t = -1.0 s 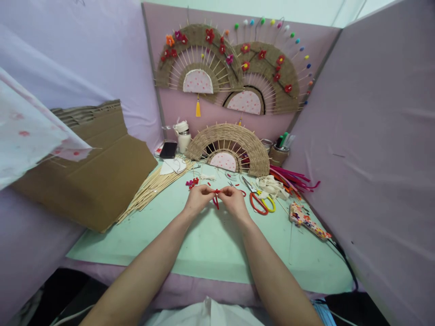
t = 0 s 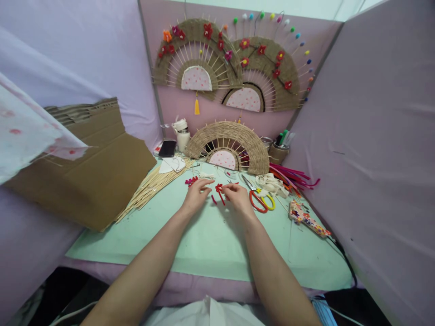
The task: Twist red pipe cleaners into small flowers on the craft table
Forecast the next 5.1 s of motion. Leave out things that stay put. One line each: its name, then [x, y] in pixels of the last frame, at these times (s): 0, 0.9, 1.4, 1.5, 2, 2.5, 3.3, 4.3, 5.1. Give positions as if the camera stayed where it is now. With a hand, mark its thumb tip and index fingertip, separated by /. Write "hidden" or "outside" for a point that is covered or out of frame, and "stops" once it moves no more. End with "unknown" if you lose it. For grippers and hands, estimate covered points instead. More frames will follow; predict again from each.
left hand: [213, 190]/[216, 181] [214, 186]/[216, 184] [214, 185]/[215, 182] [214, 185]/[215, 182] [214, 184]/[215, 182] [213, 186]/[215, 183] [219, 196]/[220, 198] [215, 186]/[217, 186] [217, 189]/[219, 192]

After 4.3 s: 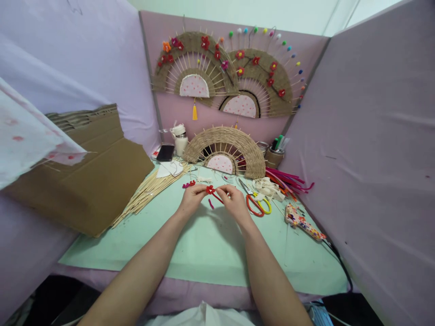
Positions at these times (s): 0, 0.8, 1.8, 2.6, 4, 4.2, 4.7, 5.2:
left hand: [212, 190]/[213, 190] [214, 194]/[216, 196] [214, 191]/[215, 190] [209, 186]/[209, 183] [213, 191]/[216, 192] [212, 193]/[216, 194] [214, 198]/[208, 202] [212, 195]/[213, 192]

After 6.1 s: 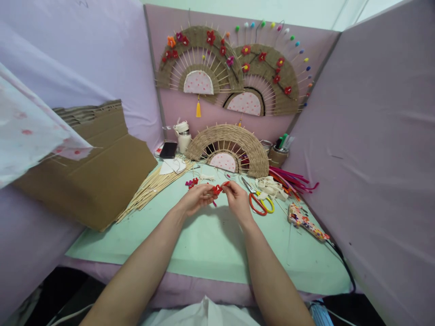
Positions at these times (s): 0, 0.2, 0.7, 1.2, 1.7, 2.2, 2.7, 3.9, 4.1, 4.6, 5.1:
left hand: [215, 187]/[215, 187] [215, 188]/[215, 189] [216, 192]/[214, 190] [218, 191]/[215, 190] [220, 192]/[218, 190] [216, 189]/[213, 186] [219, 190]/[215, 183] [215, 194]/[218, 181] [215, 193]/[219, 179] [216, 195]/[217, 176] [218, 191]/[219, 189]

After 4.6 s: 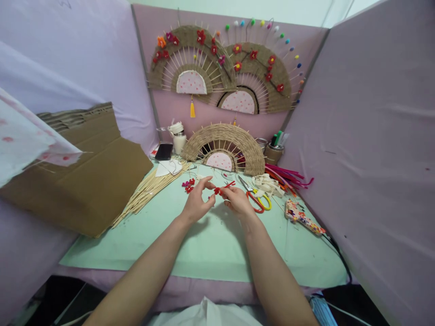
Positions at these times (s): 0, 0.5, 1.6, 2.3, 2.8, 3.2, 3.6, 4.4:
left hand: [213, 195]/[213, 176] [215, 191]/[216, 189] [215, 189]/[214, 188] [210, 187]/[211, 187] [211, 189]/[212, 189] [211, 188]/[212, 188] [210, 186]/[211, 186] [213, 190]/[212, 188]

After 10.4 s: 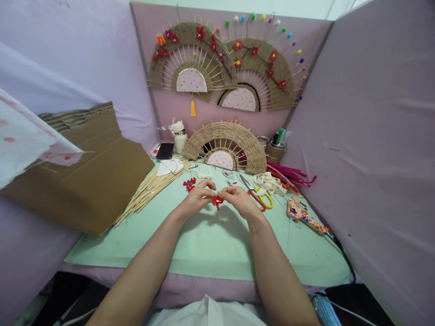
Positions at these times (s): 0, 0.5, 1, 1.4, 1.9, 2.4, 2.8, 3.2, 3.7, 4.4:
red pipe cleaner flower: [217, 200] [217, 197] [210, 184] [211, 182] [209, 180] [207, 178] [209, 180] [206, 179] [188, 169] [186, 170]
small red-handled scissors: hidden hidden [241, 187] [241, 187] [241, 187] [241, 187] [241, 187] [236, 188] [231, 189] [227, 186]
left hand: [216, 197]/[219, 201] [215, 195]/[219, 198] [208, 184]/[211, 184] [209, 184]/[212, 184] [208, 185]/[210, 182] [207, 181]/[207, 179] [211, 184]/[210, 182] [207, 181]/[206, 180] [189, 172]/[188, 169] [184, 174]/[185, 173]
right hand: [218, 192]/[221, 199] [219, 188]/[219, 196] [215, 186]/[213, 189] [216, 185]/[214, 187] [216, 189]/[212, 179] [216, 186]/[213, 184] [220, 186]/[216, 187] [229, 181]/[225, 176] [233, 191]/[236, 189] [229, 192]/[226, 189]

